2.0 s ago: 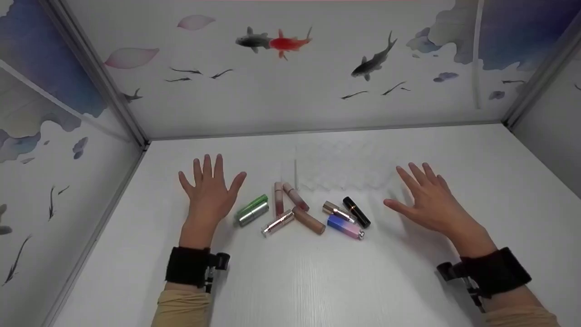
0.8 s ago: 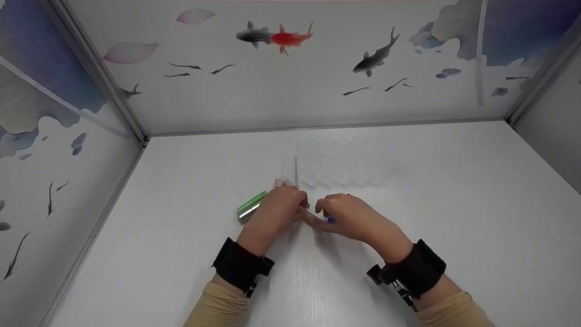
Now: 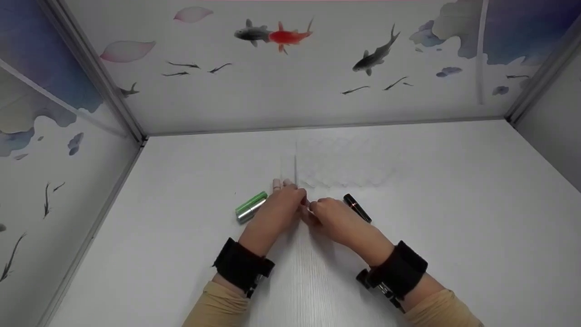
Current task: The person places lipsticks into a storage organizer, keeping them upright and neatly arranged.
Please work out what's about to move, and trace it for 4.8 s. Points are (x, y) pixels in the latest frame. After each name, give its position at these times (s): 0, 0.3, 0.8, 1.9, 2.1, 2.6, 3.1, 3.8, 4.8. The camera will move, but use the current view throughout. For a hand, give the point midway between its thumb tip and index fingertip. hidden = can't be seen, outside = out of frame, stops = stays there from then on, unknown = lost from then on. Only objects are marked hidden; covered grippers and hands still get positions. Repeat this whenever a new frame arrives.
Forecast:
tan lipstick: (308, 217) (308, 201) (313, 183) (314, 153) (315, 154) (314, 158) (314, 161) (315, 169) (316, 173)
left hand: (305, 206) (308, 195) (314, 173) (317, 146) (319, 149) (318, 151) (319, 155) (320, 162) (321, 166)
right hand: (319, 217) (321, 210) (316, 186) (326, 150) (327, 152) (326, 155) (326, 156) (326, 163) (325, 169)

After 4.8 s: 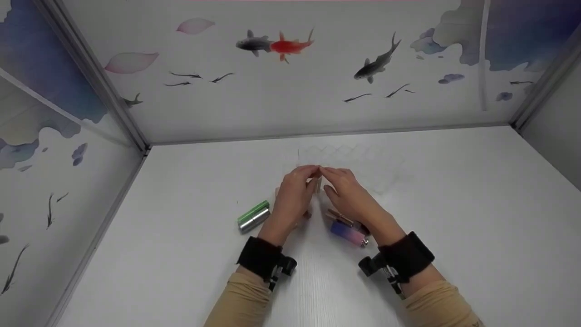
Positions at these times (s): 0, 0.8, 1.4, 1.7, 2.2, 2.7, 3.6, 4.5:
blue and pink gradient lipstick: (349, 234) (349, 234) (349, 234) (349, 234) (349, 234) (347, 235) (325, 197) (329, 165)
left hand: (323, 175) (323, 177) (325, 179) (335, 207) (335, 221) (334, 228) (319, 202) (331, 168)
right hand: (327, 178) (326, 181) (336, 196) (346, 217) (358, 228) (358, 230) (333, 202) (342, 161)

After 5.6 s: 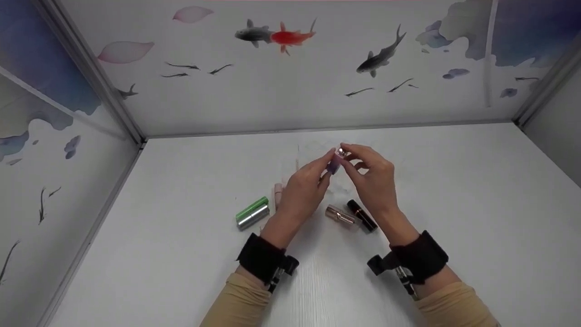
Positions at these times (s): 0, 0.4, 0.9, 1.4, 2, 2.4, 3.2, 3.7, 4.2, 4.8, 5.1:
blue and pink gradient lipstick: (336, 162) (339, 161) (337, 164) (335, 168) (336, 172) (335, 174) stops
left hand: (335, 163) (335, 167) (335, 170) (335, 173) (336, 176) stops
right hand: (344, 154) (345, 155) (345, 158) (347, 163) (346, 166) (345, 169) (344, 172) (344, 173) (344, 174) (347, 172) (352, 174)

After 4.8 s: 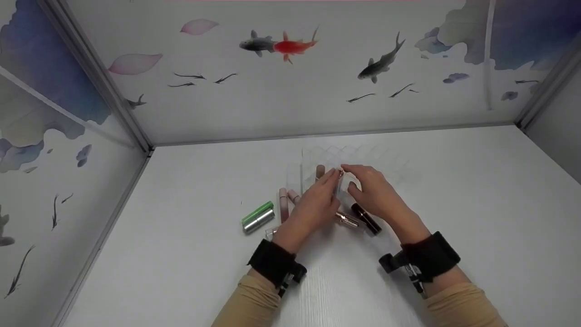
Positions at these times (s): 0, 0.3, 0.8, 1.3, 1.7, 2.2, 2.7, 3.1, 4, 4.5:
gold lipstick with clear cap: (347, 220) (347, 220) (347, 220) (347, 220) (346, 218) (346, 211) (351, 190) (347, 176) (356, 165) (357, 163)
left hand: (340, 184) (340, 181) (343, 197) (346, 212) (338, 214) (342, 213) (349, 195) (346, 180) (354, 174) (357, 177)
right hand: (350, 176) (355, 177) (357, 210) (355, 220) (353, 221) (351, 214) (354, 192) (355, 173) (363, 157) (365, 157)

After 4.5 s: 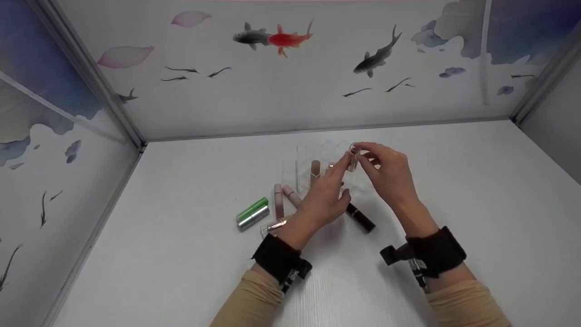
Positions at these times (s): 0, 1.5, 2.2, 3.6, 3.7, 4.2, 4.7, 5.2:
gold lipstick with clear cap: (352, 158) (352, 164) (352, 166) (352, 173) stops
right hand: (360, 153) (359, 159) (358, 159) (356, 166) (356, 167) stops

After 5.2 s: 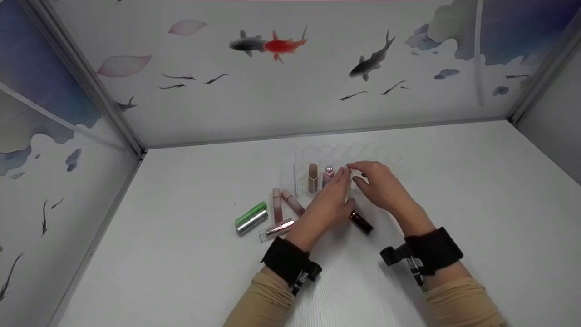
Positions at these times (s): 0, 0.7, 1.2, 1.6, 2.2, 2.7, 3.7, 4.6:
black lipstick with gold band: (359, 221) (359, 221) (359, 221) (359, 221) (358, 218) (356, 212) (361, 160) (370, 159)
left hand: (354, 184) (354, 179) (351, 187) (352, 201) (347, 212) (346, 208) (356, 170) (371, 169)
right hand: (355, 174) (357, 172) (359, 196) (363, 210) (364, 222) (363, 216) (369, 154) (373, 150)

